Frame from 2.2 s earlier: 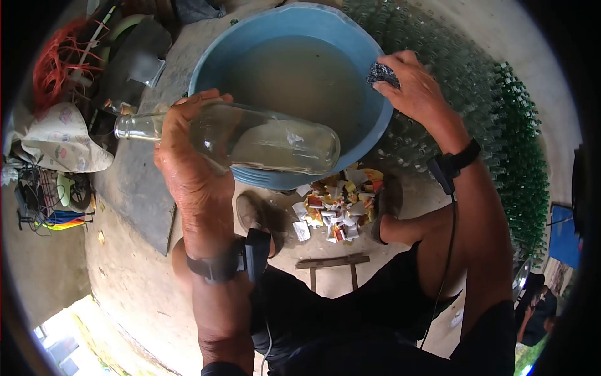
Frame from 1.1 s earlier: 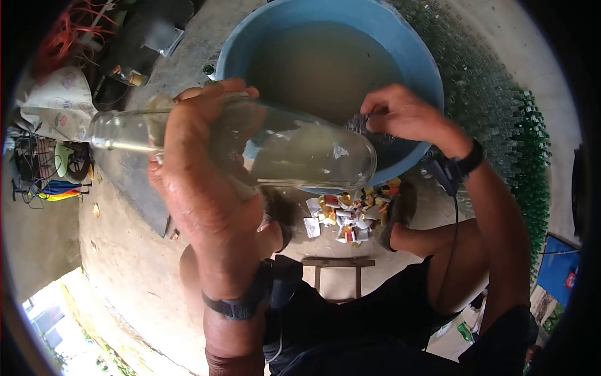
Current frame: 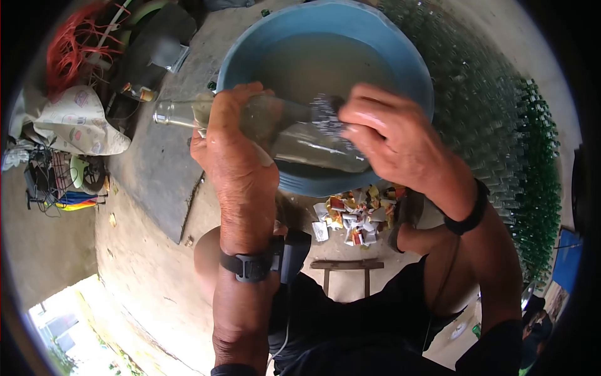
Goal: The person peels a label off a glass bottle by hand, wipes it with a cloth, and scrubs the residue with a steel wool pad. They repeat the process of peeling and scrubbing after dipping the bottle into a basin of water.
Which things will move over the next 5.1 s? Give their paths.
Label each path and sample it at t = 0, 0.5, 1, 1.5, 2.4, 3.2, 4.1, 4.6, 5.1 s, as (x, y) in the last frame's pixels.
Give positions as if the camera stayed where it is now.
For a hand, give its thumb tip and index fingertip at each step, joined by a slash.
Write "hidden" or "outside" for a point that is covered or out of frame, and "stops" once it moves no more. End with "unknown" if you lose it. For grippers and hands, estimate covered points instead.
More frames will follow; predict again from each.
clear glass bottle: (277, 130) (267, 126) (259, 130) (270, 128) (267, 129) (267, 130) (263, 128) (260, 130) (255, 134)
steel wool pad: (327, 115) (285, 103) (315, 111) (332, 125) (327, 112) (323, 111) (359, 97) (364, 124) (359, 134)
small white cloth: (202, 115) (196, 113) (185, 118) (193, 116) (184, 122) (191, 121) (182, 119) (187, 121) (186, 125)
left hand: (240, 86)/(247, 86) (234, 91)/(241, 90) (221, 94)/(230, 89) (228, 91)/(236, 87) (215, 97)/(226, 89) (227, 100)/(234, 91) (219, 97)/(227, 91) (231, 111)/(239, 102) (229, 107)/(232, 102)
right hand: (345, 123)/(350, 120) (313, 118)/(319, 117) (342, 118)/(348, 118) (345, 129)/(355, 129) (339, 125)/(340, 119) (340, 117)/(343, 112) (372, 96)/(370, 93) (373, 110)/(370, 109) (368, 115)/(365, 115)

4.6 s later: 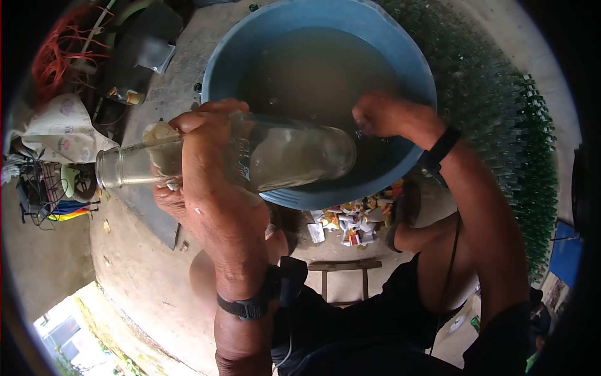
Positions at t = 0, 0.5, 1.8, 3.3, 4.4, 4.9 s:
clear glass bottle: (249, 153) (242, 161) (263, 168) (236, 155) (264, 117) (284, 131)
steel wool pad: (362, 130) (358, 142) (426, 111) (445, 122) stops
small white cloth: (163, 149) (162, 155) (171, 155) (170, 146) (192, 111) (248, 168)
left hand: (213, 132)/(222, 121) (211, 131)/(214, 123) (224, 129)/(224, 126) (212, 113)/(207, 111) (226, 64)/(230, 76) (227, 61)/(263, 54)
right hand: (371, 111)/(368, 110) (365, 117)/(362, 117) (435, 111)/(430, 97) (344, 95)/(357, 83) (330, 157)/(328, 105) (363, 249)/(327, 184)

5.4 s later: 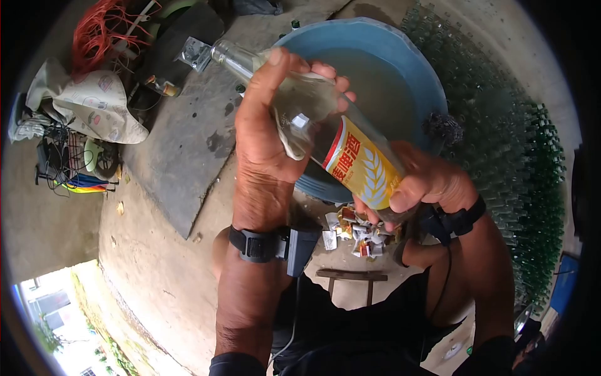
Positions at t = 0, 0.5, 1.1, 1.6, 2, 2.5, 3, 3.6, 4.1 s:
clear glass bottle: (322, 125) (318, 115) (330, 122) (334, 127) (330, 121) (333, 122) (329, 124) (315, 119) (324, 126)
small white cloth: (289, 141) (304, 145) (318, 153) (321, 155) (317, 152) (321, 152) (318, 153) (304, 146) (304, 155)
left hand: (265, 51)/(301, 68) (300, 58)/(312, 74) (322, 67)/(326, 83) (333, 71)/(334, 84) (322, 65)/(328, 81) (323, 65)/(331, 83) (317, 63)/(322, 79) (282, 59)/(294, 79) (299, 59)/(316, 79)
right hand: (394, 209)/(347, 177) (359, 144)/(361, 115) (373, 142)/(374, 134) (380, 140)/(380, 136) (383, 152)/(387, 145) (386, 147)/(381, 145) (389, 161)/(385, 163) (360, 191)/(379, 133) (362, 205)/(369, 145)

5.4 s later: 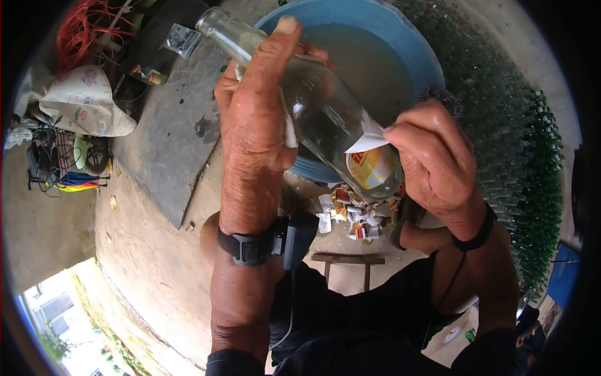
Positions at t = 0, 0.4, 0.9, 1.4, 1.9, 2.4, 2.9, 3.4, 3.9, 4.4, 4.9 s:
clear glass bottle: (312, 102) (310, 102) (306, 101) (298, 102) (296, 100) (292, 103) (301, 107) (313, 112) (299, 110) stops
small white cloth: (290, 132) (285, 130) (281, 128) (274, 127) (270, 124) (265, 127) (281, 131) (296, 132) (281, 129) (274, 126) (273, 128)
yellow and red paper label: (368, 153) (369, 153) (372, 150) (370, 149) (372, 149) (380, 148) (370, 159) (367, 176) (373, 164) (379, 161) (380, 154)
left hand: (282, 26)/(297, 48) (278, 24)/(294, 43) (268, 27)/(288, 43) (254, 27)/(276, 46) (247, 28)/(270, 44) (246, 30)/(264, 47) (267, 34)/(276, 54) (285, 39)/(291, 56) (262, 38)/(273, 56) (255, 35)/(265, 56) (256, 37)/(264, 58)
right hand: (396, 139)/(392, 130) (397, 144)/(395, 136) (404, 148)/(402, 140) (406, 150)/(403, 142) (414, 153)/(411, 144) (428, 133)/(426, 127) (378, 178)/(380, 150) (382, 178)/(374, 163) (386, 180)/(387, 174) (395, 172)/(401, 167) (398, 169)/(400, 159)

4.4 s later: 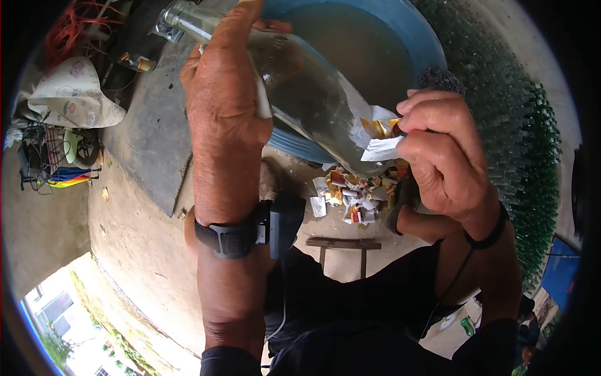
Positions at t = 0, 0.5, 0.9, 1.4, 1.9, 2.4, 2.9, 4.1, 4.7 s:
clear glass bottle: (286, 83) (288, 82) (297, 86) (299, 88) (304, 90) (308, 94) (312, 96) (315, 96) (318, 100)
small white cloth: (263, 99) (262, 101) (269, 103) (274, 104) (278, 104) (282, 106) (282, 108) (285, 111) (288, 114)
yellow and red paper label: (382, 136) (384, 129) (373, 132) (378, 134) (377, 134) (381, 135) (384, 140) (394, 142) (399, 143)
left hand: (242, 1)/(253, 25) (243, 4)/(252, 27) (252, 6)/(262, 28) (257, 8)/(267, 29) (268, 10)/(274, 31) (272, 3)/(284, 26) (275, 15)/(282, 32) (282, 14)/(287, 35) (286, 8)/(296, 32)
right hand: (400, 150)/(408, 143) (404, 146)/(406, 135) (377, 168)/(383, 154) (399, 145)/(396, 144) (385, 161)/(388, 149) (399, 142)/(399, 141) (399, 136)/(402, 135) (401, 143)/(400, 133) (414, 146)/(401, 139)

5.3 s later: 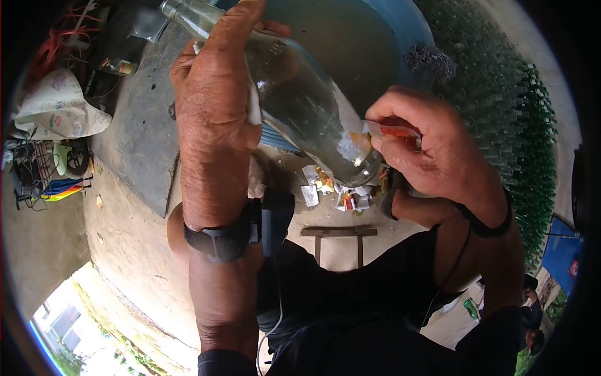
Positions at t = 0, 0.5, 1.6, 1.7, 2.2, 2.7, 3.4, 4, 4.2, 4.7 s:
clear glass bottle: (285, 87) (291, 86) (287, 88) (291, 88) (297, 95) (292, 91) (294, 90) (296, 93) (300, 95) (302, 97)
small white cloth: (254, 106) (258, 105) (257, 106) (261, 106) (272, 111) (265, 108) (263, 106) (264, 107) stops
yellow and red paper label: (387, 132) (388, 128) (391, 139) (388, 140) (386, 147) (392, 131) (377, 126) (371, 132) (374, 137) (380, 137)
left hand: (246, 2)/(251, 23) (252, 3)/(257, 23) (246, 8)/(251, 26) (253, 7)/(257, 25) (272, 10)/(275, 28) (258, 10)/(262, 27) (255, 11)/(259, 28) (257, 12)/(260, 30) (266, 12)/(267, 29) (270, 14)/(270, 30)
right hand: (391, 135)/(374, 123) (392, 131)/(388, 133) (377, 158)/(381, 136) (373, 159)/(380, 135) (377, 157)/(387, 147) (378, 134)/(376, 102) (387, 149)/(388, 142) (386, 143)/(387, 141) (391, 141)/(389, 143) (395, 133)/(391, 132)

